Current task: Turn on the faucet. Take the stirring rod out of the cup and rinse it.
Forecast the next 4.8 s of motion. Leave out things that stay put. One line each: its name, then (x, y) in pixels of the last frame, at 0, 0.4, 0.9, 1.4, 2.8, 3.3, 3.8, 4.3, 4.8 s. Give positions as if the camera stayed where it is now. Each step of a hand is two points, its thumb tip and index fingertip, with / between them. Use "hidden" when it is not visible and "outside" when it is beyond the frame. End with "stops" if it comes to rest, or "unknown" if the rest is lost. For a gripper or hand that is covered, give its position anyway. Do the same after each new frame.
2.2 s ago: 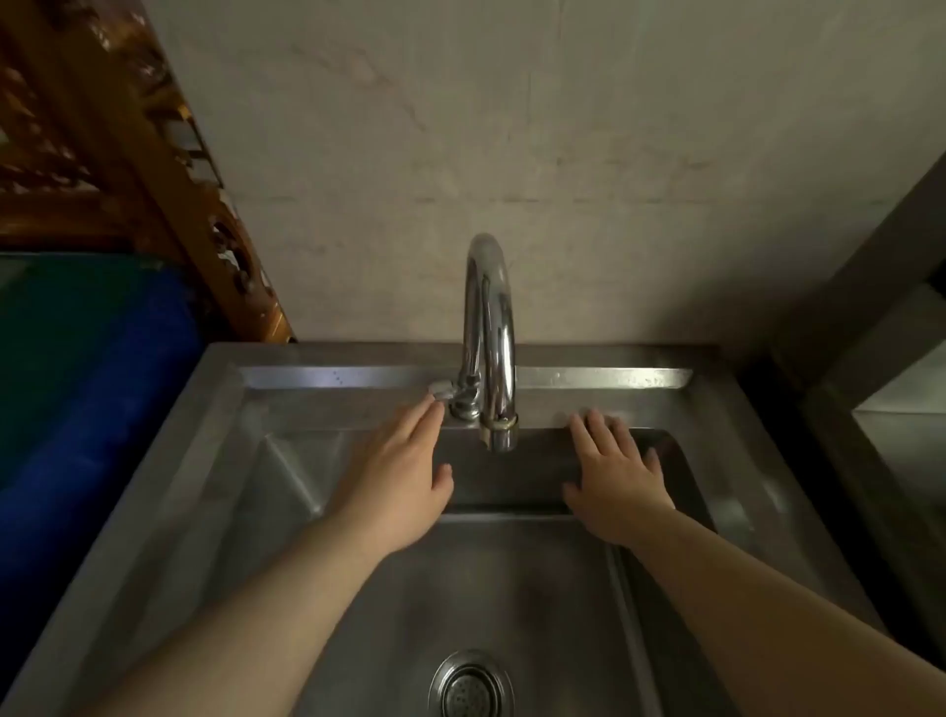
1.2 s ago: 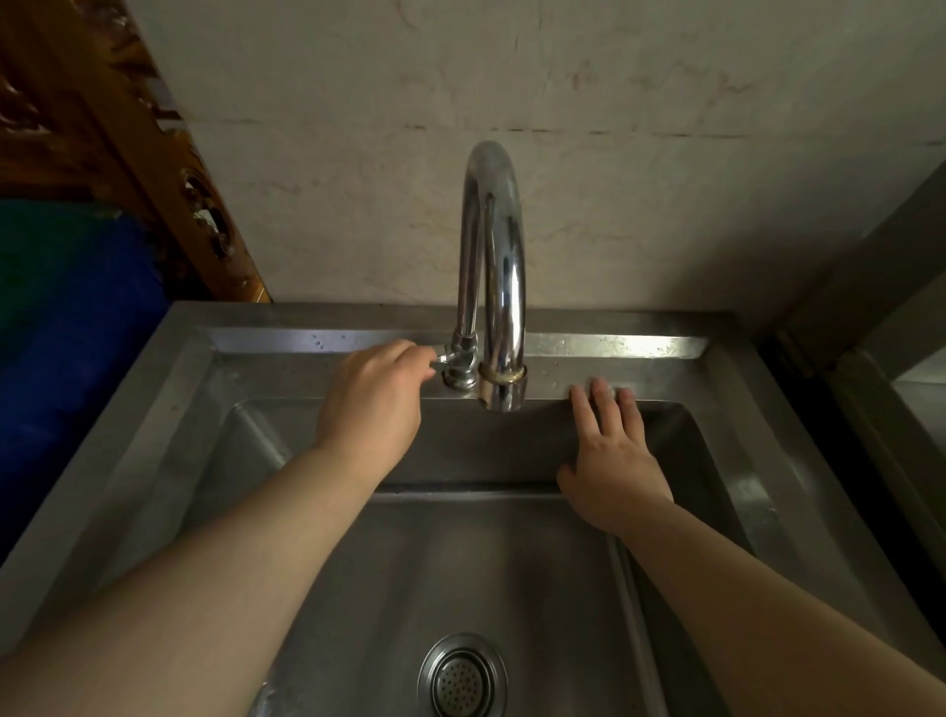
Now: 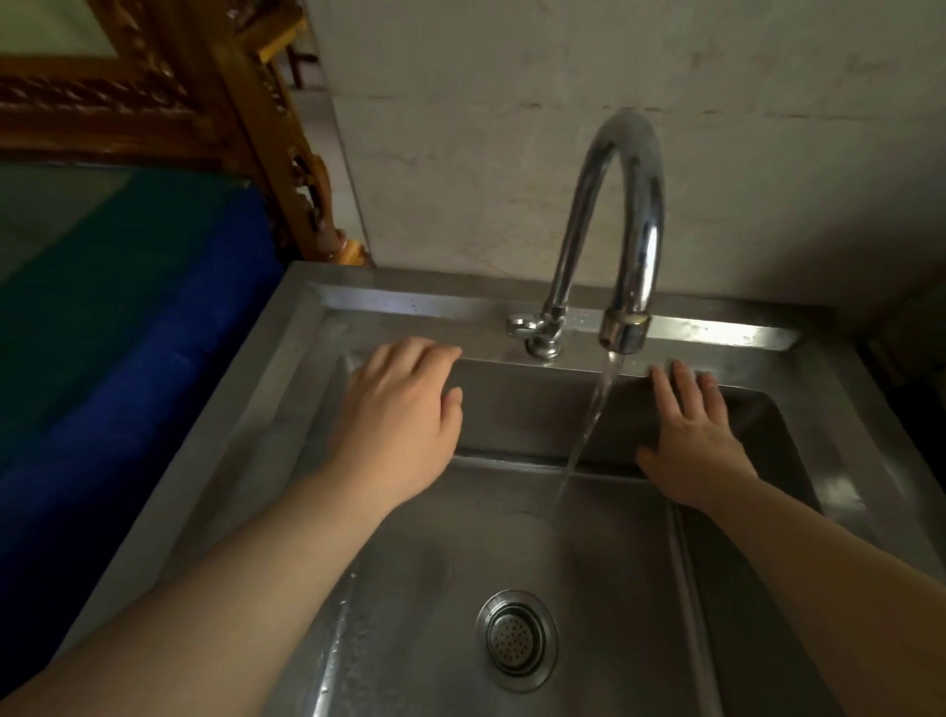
twisted metal stirring rod with fork end: hidden hidden hidden outside outside outside (699, 508) (699, 529) (628, 534)
left hand: (454, 392)/(452, 348) (156, 508)/(165, 449) unknown
right hand: (639, 450)/(662, 363) (613, 657)/(619, 609) outside unknown

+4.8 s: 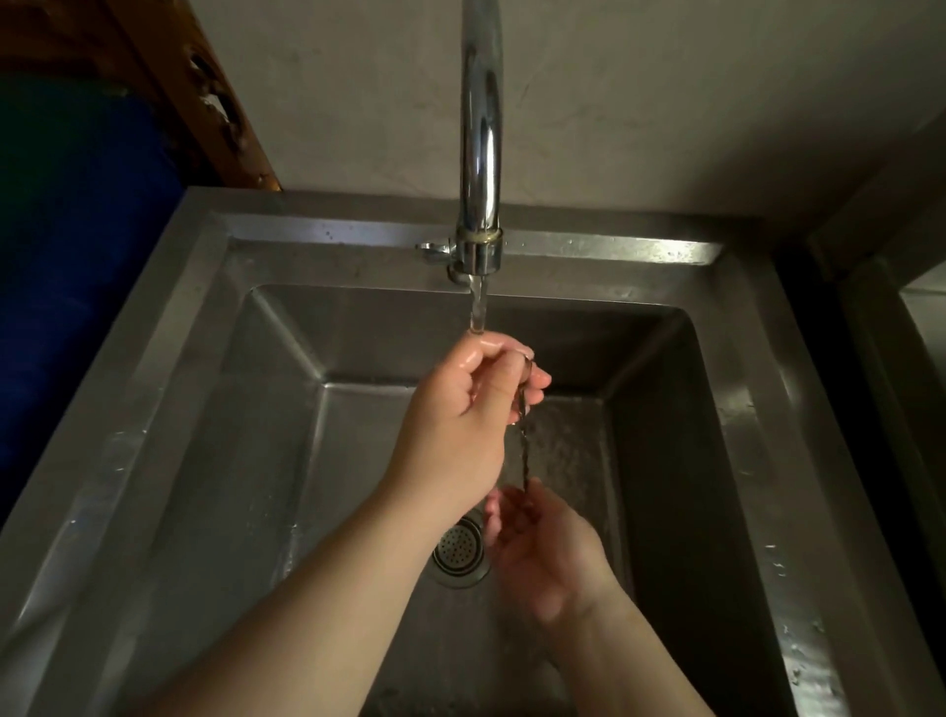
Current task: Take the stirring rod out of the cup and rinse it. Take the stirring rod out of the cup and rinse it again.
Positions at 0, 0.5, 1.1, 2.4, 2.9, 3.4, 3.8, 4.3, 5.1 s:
twisted metal stirring rod with fork end: (525, 451) (474, 391) (473, 374) (466, 419) (508, 418) (525, 530) (520, 536) (515, 521) (509, 510)
left hand: (514, 352)/(540, 358) (470, 319)/(482, 304) (468, 320)/(489, 309) (482, 431)/(490, 418) (399, 378)/(423, 374) (444, 383)/(447, 368) (438, 422)/(444, 407) (423, 422)/(429, 407) outside
right hand: (525, 480)/(500, 489) (471, 335)/(445, 387) (463, 343)/(433, 376) (445, 342)/(443, 372) (556, 425)/(546, 433) (538, 599)/(530, 608) (532, 606)/(523, 615) (525, 599)/(517, 601) (202, 650)/(198, 608)

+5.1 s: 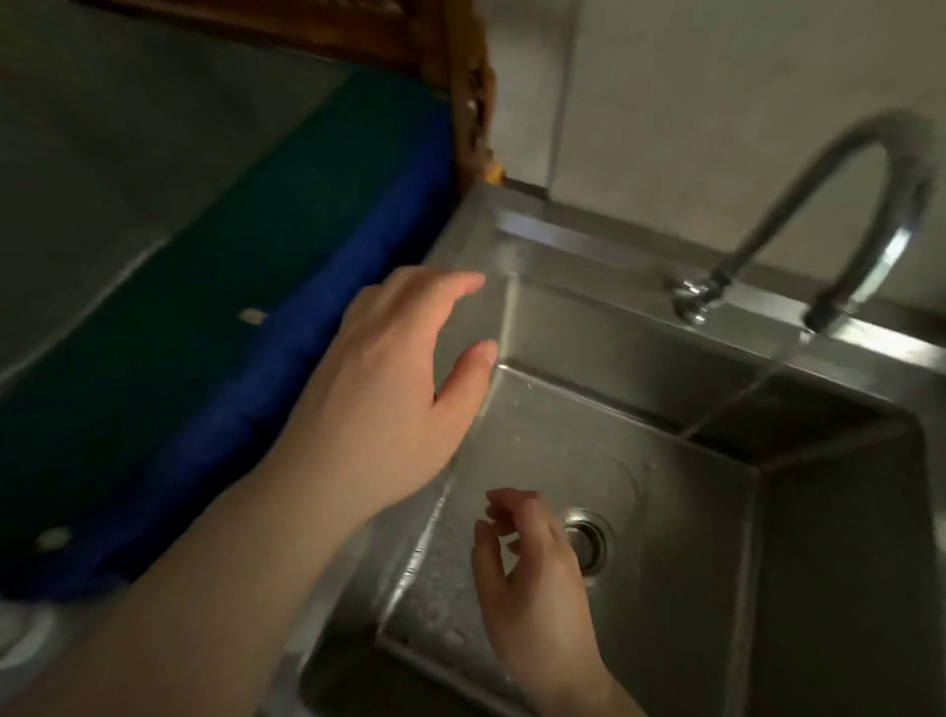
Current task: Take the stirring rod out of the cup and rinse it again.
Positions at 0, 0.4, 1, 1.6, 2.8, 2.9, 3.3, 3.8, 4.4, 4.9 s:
twisted metal stirring rod with fork end: hidden outside outside outside (534, 435) (651, 438) (857, 497) (910, 518) (807, 474) (804, 461)
left hand: (488, 343)/(481, 275) outside outside outside (373, 476)/(359, 401) (466, 466)/(463, 388) (683, 458)/(679, 400) (737, 444)/(740, 400) (768, 364)/(800, 366) (783, 371)/(805, 364)
right hand: (478, 529)/(479, 500) (107, 602)/(75, 564) outside outside (640, 438)/(618, 432) (731, 452)/(718, 444) (896, 543)/(899, 521) (908, 573)/(915, 550) (733, 523)/(725, 521) (770, 389)/(723, 412)

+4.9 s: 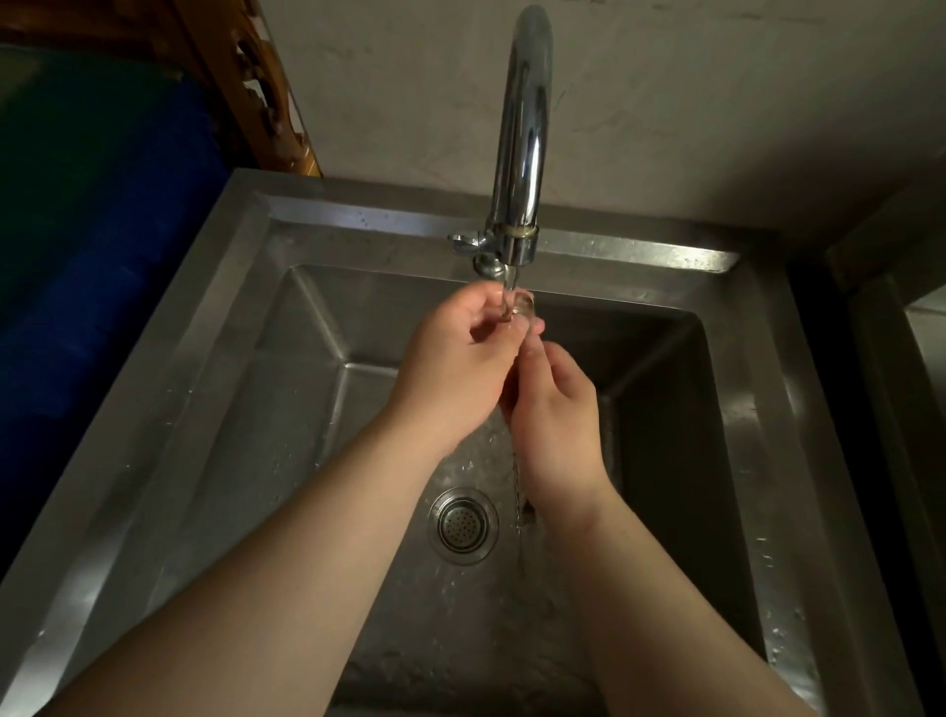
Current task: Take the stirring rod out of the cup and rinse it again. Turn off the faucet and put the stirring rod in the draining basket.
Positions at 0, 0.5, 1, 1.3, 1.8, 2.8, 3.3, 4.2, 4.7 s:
twisted metal stirring rod with fork end: (525, 407) (516, 395) (490, 363) (454, 334) (422, 366) (456, 450) (484, 493) (492, 485) (492, 486)
left hand: (529, 310)/(541, 299) (515, 307)/(521, 308) (433, 278)/(431, 268) (376, 285)/(373, 275) (347, 407)/(339, 396) (373, 408)/(366, 393) (436, 331)/(427, 301) (447, 288)/(460, 225) (443, 301)/(464, 238)
right hand: (527, 332)/(492, 367) (506, 330)/(480, 359) (510, 379)/(499, 402) (484, 339)/(505, 383) (478, 326)/(480, 328) (534, 488)/(525, 467) (483, 553)/(478, 561) (498, 537)/(497, 531) (495, 536)/(493, 540)

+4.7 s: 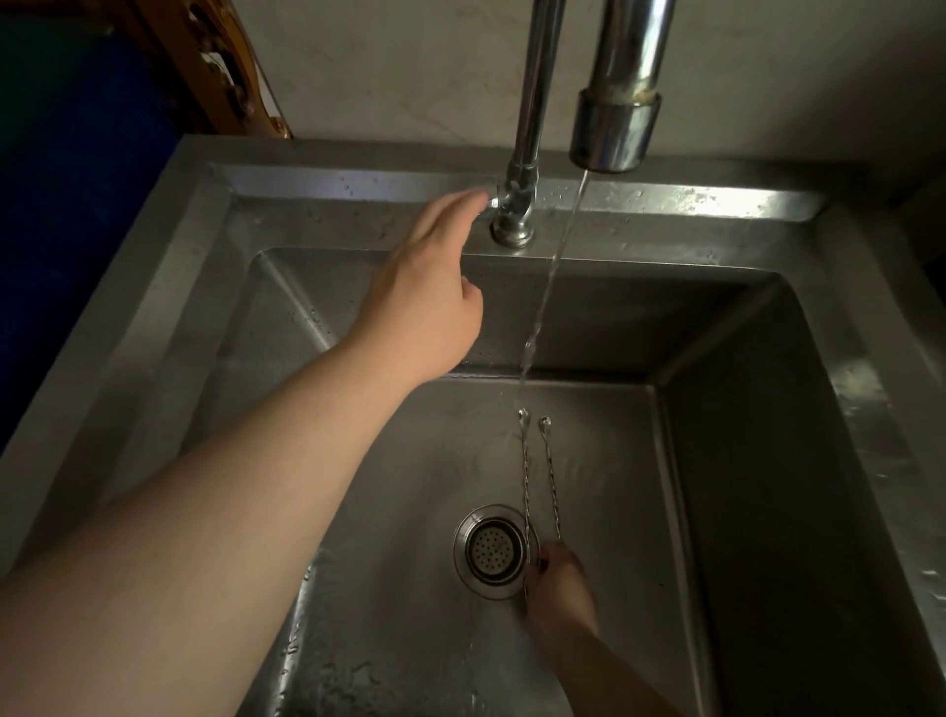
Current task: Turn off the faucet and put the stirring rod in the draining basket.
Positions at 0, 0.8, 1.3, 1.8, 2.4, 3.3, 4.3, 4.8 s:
twisted metal stirring rod with fork end: (554, 500) (554, 500) (555, 503) (549, 511) (622, 494) hidden outside outside
twisted metal stirring rod with fork end: (526, 503) (526, 503) (527, 504) (520, 503) (539, 505) hidden outside outside
left hand: (458, 279)/(481, 192) (483, 314)/(452, 210) (526, 538)/(525, 551) (518, 539)/(517, 547) (543, 536)/(537, 557) unknown
right hand: (535, 564)/(534, 568) (546, 546)/(541, 557) (561, 521)/(564, 528) (566, 541)/(560, 536) (605, 526)/(602, 528) unknown

